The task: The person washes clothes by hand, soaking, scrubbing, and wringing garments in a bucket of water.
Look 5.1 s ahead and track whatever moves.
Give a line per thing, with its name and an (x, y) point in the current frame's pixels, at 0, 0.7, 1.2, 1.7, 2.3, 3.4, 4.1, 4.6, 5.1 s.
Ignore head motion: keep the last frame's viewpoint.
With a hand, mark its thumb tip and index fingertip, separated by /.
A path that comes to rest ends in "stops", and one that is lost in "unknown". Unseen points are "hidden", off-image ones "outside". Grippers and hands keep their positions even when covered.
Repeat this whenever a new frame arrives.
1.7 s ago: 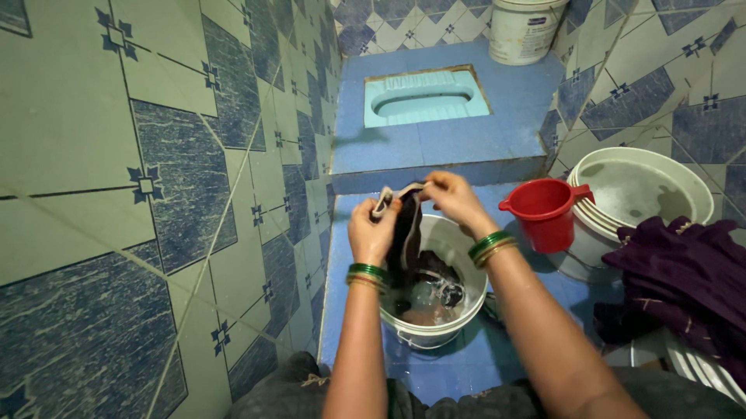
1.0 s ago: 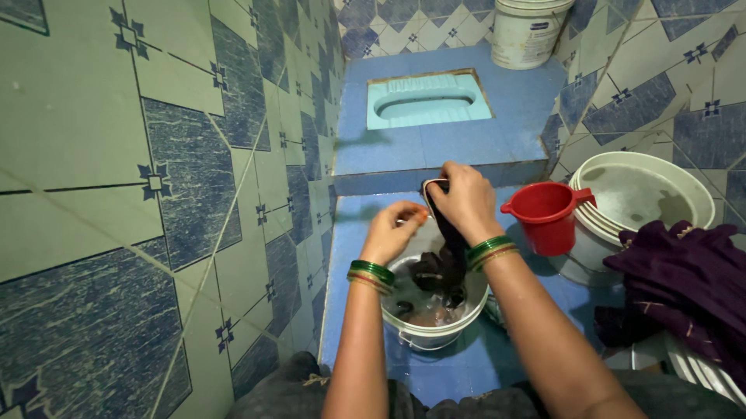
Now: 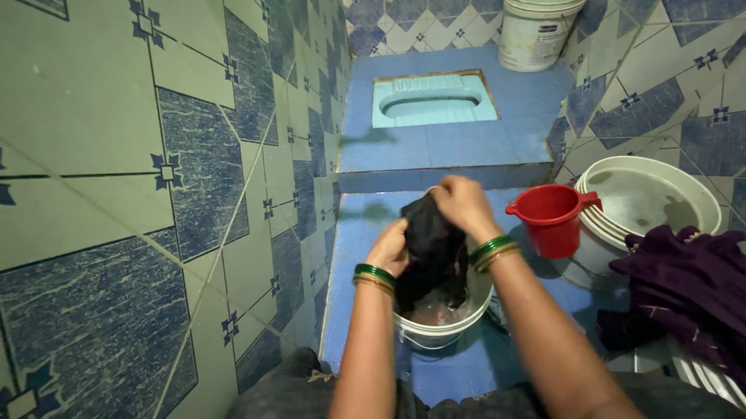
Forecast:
black garment with pale trim: (430, 248) (440, 265) (412, 229) (420, 228) (437, 228) (502, 209) (539, 192) (550, 232) (582, 208)
left hand: (407, 215)/(418, 214) (426, 210)/(430, 224) (355, 189)/(398, 188) (387, 201)/(402, 193) (402, 208)/(403, 200) (422, 291)/(432, 283) (393, 248)/(384, 239) (415, 278)/(404, 274) (442, 280)/(454, 267)
right hand: (433, 189)/(439, 188) (435, 206)/(433, 214) (443, 172)/(445, 210) (455, 163)/(462, 168) (465, 175)/(464, 157) (562, 101)/(572, 98) (689, 79)/(692, 91) (694, 87)/(697, 95) outside

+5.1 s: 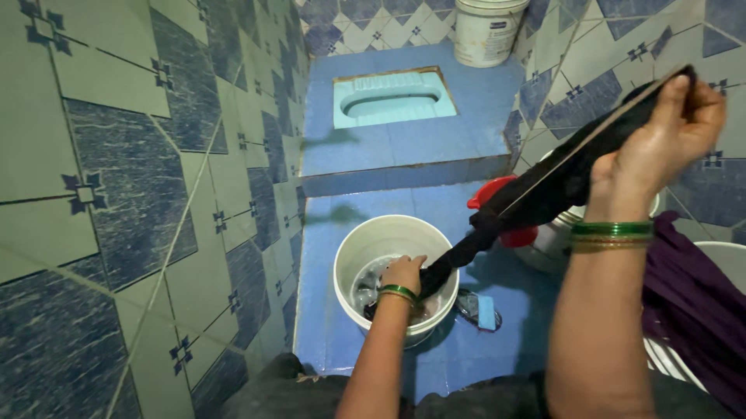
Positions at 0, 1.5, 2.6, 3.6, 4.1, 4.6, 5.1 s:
black garment with pale trim: (536, 192) (412, 256) (422, 215) (407, 252) (405, 273) (409, 273) (398, 258)
left hand: (413, 271)/(423, 258) (388, 207)/(382, 208) (403, 261)/(397, 243) (365, 237)/(355, 234) (346, 229)/(344, 216) (347, 218)/(364, 210) (382, 218)/(357, 205)
right hand: (680, 81)/(681, 89) (392, 222)/(388, 206) (434, 144)/(421, 136) (393, 213)/(404, 212) (385, 255)/(394, 249) (415, 261)/(412, 245) (382, 229)/(380, 208)

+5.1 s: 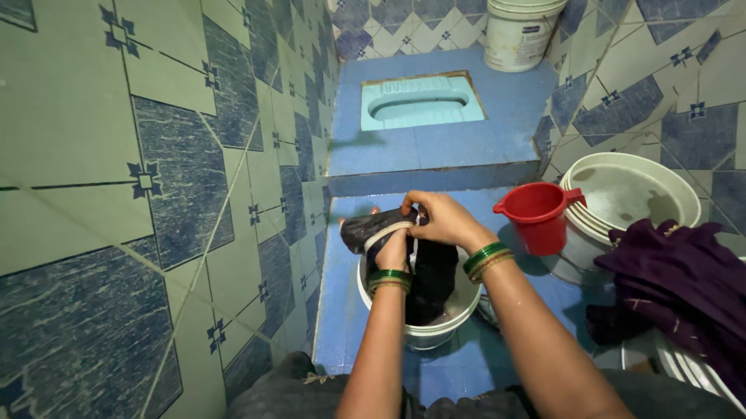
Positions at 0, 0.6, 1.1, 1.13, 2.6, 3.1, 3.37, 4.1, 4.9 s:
black garment with pale trim: (422, 262) (428, 261) (423, 249) (423, 247) (426, 232) (430, 252) (438, 259) (445, 239) (433, 253)
left hand: (407, 221)/(383, 208) (400, 213)/(398, 218) (370, 200)/(368, 207) (368, 200)/(367, 207) (340, 199)/(331, 197) (419, 217)/(412, 200) (392, 206)/(393, 201) (429, 233)/(417, 218) (405, 218)/(390, 200)
right hand: (409, 232)/(408, 211) (451, 206)/(448, 222) (448, 195)/(444, 195) (447, 195)/(444, 193) (436, 187)/(437, 185) (422, 205)/(420, 203) (444, 183)/(433, 181) (483, 145)/(466, 139) (429, 207)/(425, 204)

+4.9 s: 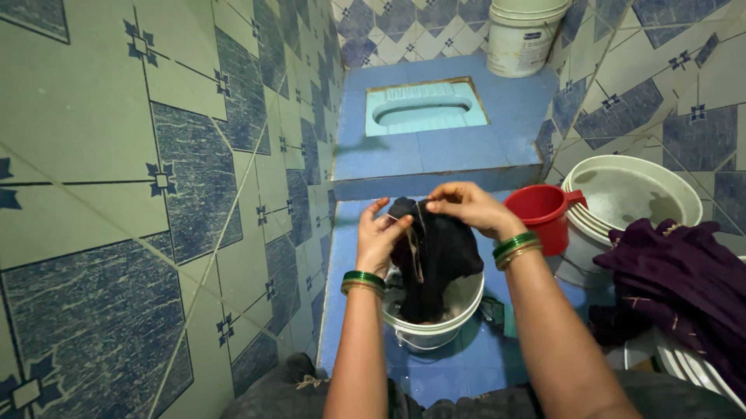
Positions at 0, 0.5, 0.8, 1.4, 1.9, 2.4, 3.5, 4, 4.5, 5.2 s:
black garment with pale trim: (434, 254) (430, 257) (427, 260) (401, 253) (401, 259) (406, 242) (431, 256) (439, 282) (442, 281) (429, 224)
left hand: (406, 220)/(392, 203) (406, 209)/(413, 204) (409, 207)/(414, 206) (367, 199)/(379, 205) (369, 198)/(380, 203) (361, 195)/(367, 200) (384, 219)/(383, 215) (392, 245)/(378, 226) (389, 242)/(379, 232) (450, 281)/(434, 260)
right hand: (430, 208)/(425, 206) (410, 203)/(408, 198) (413, 204)/(415, 193) (435, 249)/(427, 220) (438, 248)/(415, 221) (453, 195)/(455, 186) (433, 195)/(435, 190) (402, 298)/(404, 297) (411, 284)/(408, 283) (439, 175)/(432, 177)

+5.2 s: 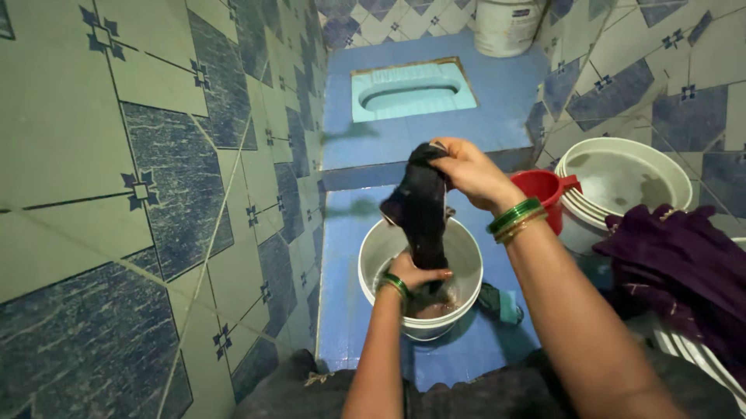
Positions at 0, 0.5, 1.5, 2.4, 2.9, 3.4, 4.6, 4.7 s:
black garment with pale trim: (422, 212) (408, 227) (399, 223) (402, 208) (423, 253) (433, 271) (432, 226) (433, 219)
left hand: (445, 268)/(428, 247) (391, 222)/(389, 208) (430, 247)/(430, 237) (429, 224)/(410, 215) (402, 254)/(386, 224) (398, 246)/(391, 229) (430, 245)/(412, 218) (430, 245)/(416, 226)
right hand: (431, 161)/(423, 163) (407, 186)/(403, 192) (389, 233)/(390, 210) (386, 208)/(395, 210) (407, 236)/(416, 229) (380, 273)/(385, 270) (420, 161)/(419, 166) (429, 143)/(427, 150)

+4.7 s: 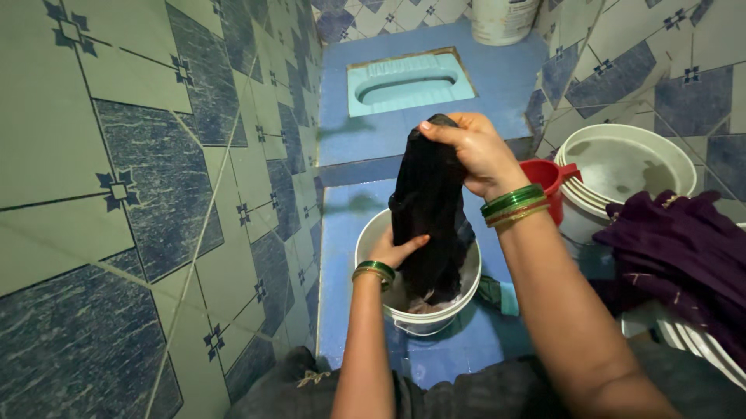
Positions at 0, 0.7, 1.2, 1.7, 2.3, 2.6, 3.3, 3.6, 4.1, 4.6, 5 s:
black garment with pale trim: (429, 212) (431, 273) (428, 268) (427, 268) (421, 272) (418, 271) (414, 253) (406, 250) (395, 267) (392, 253) (405, 227)
blue soap bar: (509, 298) (509, 298) (506, 287) (502, 290) (504, 297) (491, 304) stops
left hand: (428, 238)/(414, 220) (421, 260)/(420, 250) (429, 272)/(417, 254) (422, 276)/(407, 250) (398, 273)/(393, 272) (404, 262)/(394, 265) (376, 193)/(384, 207) (372, 188)/(359, 202) (355, 206)/(364, 213) (337, 194)/(353, 196) (313, 205)/(337, 205)
right hand: (423, 134)/(421, 142) (502, 242)/(505, 247) (494, 306)/(498, 281) (498, 303)/(494, 284) (505, 291)/(505, 283) (508, 290)/(507, 286) (403, 242)/(402, 222) (383, 204)/(387, 186) (366, 244)/(361, 215) (408, 256)/(404, 243) (447, 189)/(439, 178)

